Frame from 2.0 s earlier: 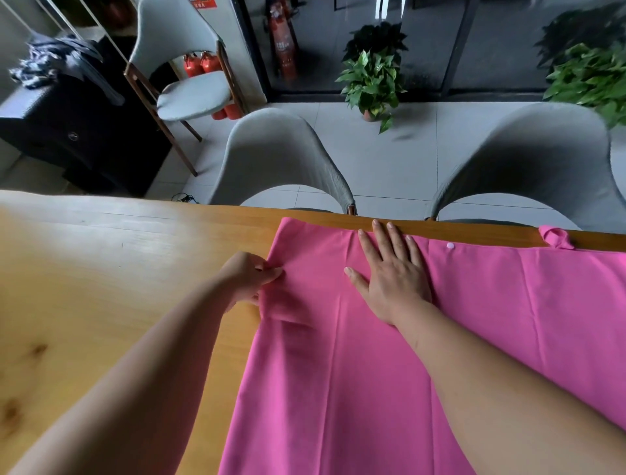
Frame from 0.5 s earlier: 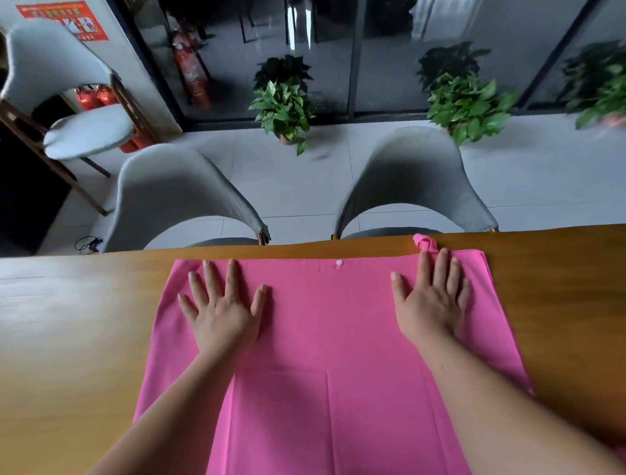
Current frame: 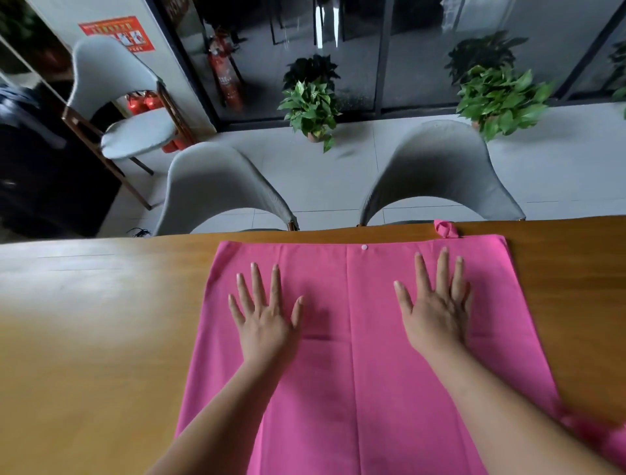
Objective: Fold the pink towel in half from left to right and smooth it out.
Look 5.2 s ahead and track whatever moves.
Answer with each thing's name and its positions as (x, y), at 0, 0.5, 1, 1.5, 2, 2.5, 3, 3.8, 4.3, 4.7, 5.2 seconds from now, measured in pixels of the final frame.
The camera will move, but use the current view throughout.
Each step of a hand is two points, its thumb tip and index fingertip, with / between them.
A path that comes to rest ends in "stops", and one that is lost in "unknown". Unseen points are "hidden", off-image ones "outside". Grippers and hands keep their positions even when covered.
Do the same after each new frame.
pink towel: (357, 397) (358, 416) (331, 397) (326, 409) (326, 446) (329, 449) (343, 450) (343, 450) (343, 450) (343, 450) (322, 440)
left hand: (299, 298)/(272, 269) (267, 329)/(236, 301) (236, 349)/(214, 314) (236, 399)/(212, 360) outside/(202, 427) outside outside outside/(102, 458) (164, 390)/(176, 340) (162, 367)/(172, 315) (135, 361)/(144, 312)
right hand: (401, 283)/(424, 255) (393, 310)/(417, 278) (343, 337)/(369, 299) (333, 389)/(359, 349) (373, 470)/(407, 418) outside outside outside outside/(139, 445) outside/(134, 436) outside/(119, 451)

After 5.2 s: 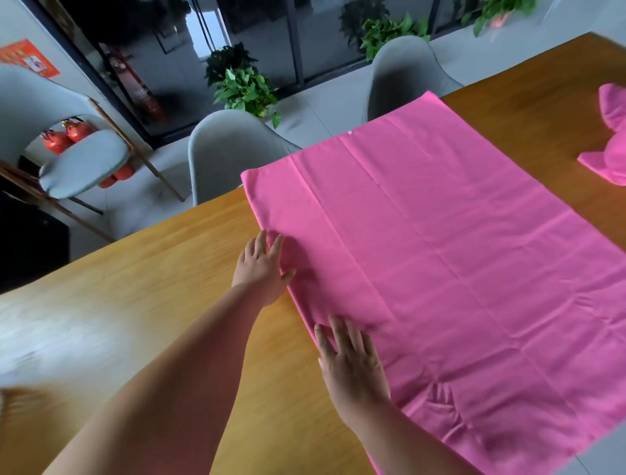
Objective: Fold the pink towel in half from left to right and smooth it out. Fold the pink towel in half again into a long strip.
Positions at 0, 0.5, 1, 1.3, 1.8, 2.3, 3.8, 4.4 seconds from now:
pink towel: (445, 269) (444, 272) (437, 273) (411, 287) (433, 289) (459, 279) (436, 257) (431, 249)
left hand: (294, 269)/(278, 232) (291, 262)/(286, 247) (271, 269)/(264, 249) (240, 288)/(233, 264) (269, 254)/(272, 236) (387, 178)/(361, 148) (516, 232)/(497, 218) (601, 366)/(545, 316)
right hand: (329, 374)/(324, 333) (338, 366)/(327, 351) (340, 379)/(317, 342) (313, 403)/(286, 370) (346, 374)/(325, 334) (475, 291)/(460, 252) (558, 268)/(556, 255) (606, 317)/(608, 306)

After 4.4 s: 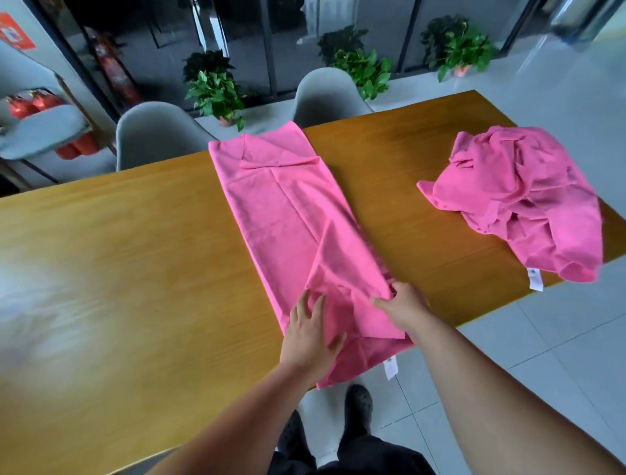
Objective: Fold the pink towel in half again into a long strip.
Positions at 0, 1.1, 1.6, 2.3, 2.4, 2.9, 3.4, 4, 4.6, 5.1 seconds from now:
pink towel: (303, 245) (293, 244) (291, 243) (292, 247) (292, 247) (295, 247) (292, 248) (293, 266) (302, 264) (302, 264)
left hand: (346, 332)/(322, 292) (288, 399)/(293, 386) (285, 406)/(287, 403) (293, 408)/(298, 409) (292, 409)/(296, 408) (300, 389)/(300, 402) (286, 398)/(289, 404) (282, 439)/(284, 436) (287, 316)/(285, 298) (278, 242)/(277, 226)
right hand: (371, 300)/(384, 295) (404, 319)/(406, 313) (412, 333)/(419, 334) (414, 345)/(425, 346) (412, 344)/(422, 346) (411, 337)/(412, 342) (413, 339)/(418, 344) (419, 378)/(438, 384) (346, 288)/(352, 288) (314, 231)/(311, 222)

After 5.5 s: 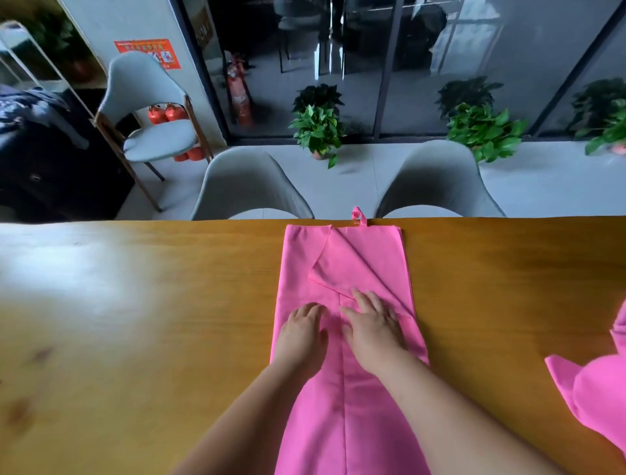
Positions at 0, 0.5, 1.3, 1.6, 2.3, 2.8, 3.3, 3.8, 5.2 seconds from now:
pink towel: (342, 357) (340, 342) (339, 335) (339, 332) (341, 342) (344, 366) (345, 368) (343, 375) (351, 437)
left hand: (321, 329)/(325, 310) (322, 273)/(317, 252) (327, 252)/(310, 231) (326, 250)/(304, 227) (330, 279)/(311, 253) (329, 319)/(309, 287) (324, 359)/(304, 321) (328, 399)/(307, 354) outside
right hand: (345, 320)/(340, 303) (383, 253)/(384, 235) (365, 246)/(373, 228) (362, 244)/(381, 225) (355, 275)/(374, 252) (356, 319)/(374, 290) (364, 347)/(381, 315) (354, 387)/(370, 349) outside

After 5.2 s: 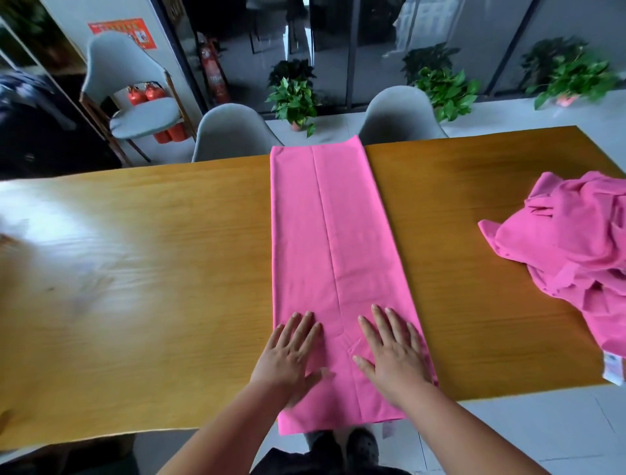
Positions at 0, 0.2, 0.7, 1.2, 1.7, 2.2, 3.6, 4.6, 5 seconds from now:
pink towel: (337, 279) (337, 279) (337, 279) (337, 279) (339, 278) (335, 274) (313, 265) (332, 275) (329, 272)
left hand: (331, 368)/(317, 320) (333, 380)/(324, 333) (293, 314)/(294, 276) (273, 265)/(280, 234) (279, 242)/(284, 222) (277, 223)/(273, 208) (283, 177)/(278, 162) (329, 247)/(334, 225) (310, 342)/(322, 318)
right hand: (357, 353)/(366, 314) (360, 362)/(371, 324) (304, 325)/(326, 298) (263, 313)/(287, 287) (282, 303)/(286, 275) (273, 302)/(271, 272) (295, 262)/(293, 238) (351, 291)/(356, 267) (348, 348)/(375, 314)

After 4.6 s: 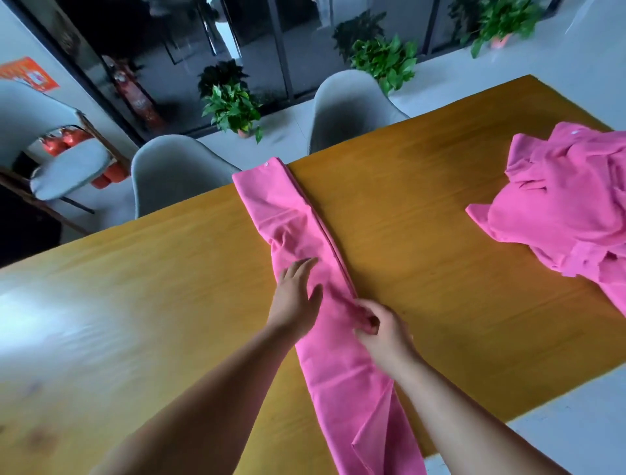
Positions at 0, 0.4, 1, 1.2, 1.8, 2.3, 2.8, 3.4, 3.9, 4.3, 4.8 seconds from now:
pink towel: (328, 309) (325, 308) (326, 312) (325, 311) (324, 318) (325, 314) (326, 320) (328, 322) (328, 322) (327, 312) (312, 286)
left hand: (317, 288)/(315, 259) (328, 411)/(333, 377) outside/(337, 437) outside/(335, 463) outside outside outside outside (331, 396)/(320, 360) (313, 334)/(302, 300) (315, 264)/(289, 237)
right hand: (356, 331)/(353, 301) (371, 403)/(391, 354) (390, 427)/(384, 394) (409, 430)/(409, 399) (421, 468)/(430, 474) (432, 474)/(435, 465) outside (420, 456)/(432, 456) (371, 357)/(374, 331) (345, 301)/(351, 286) (314, 235)/(318, 227)

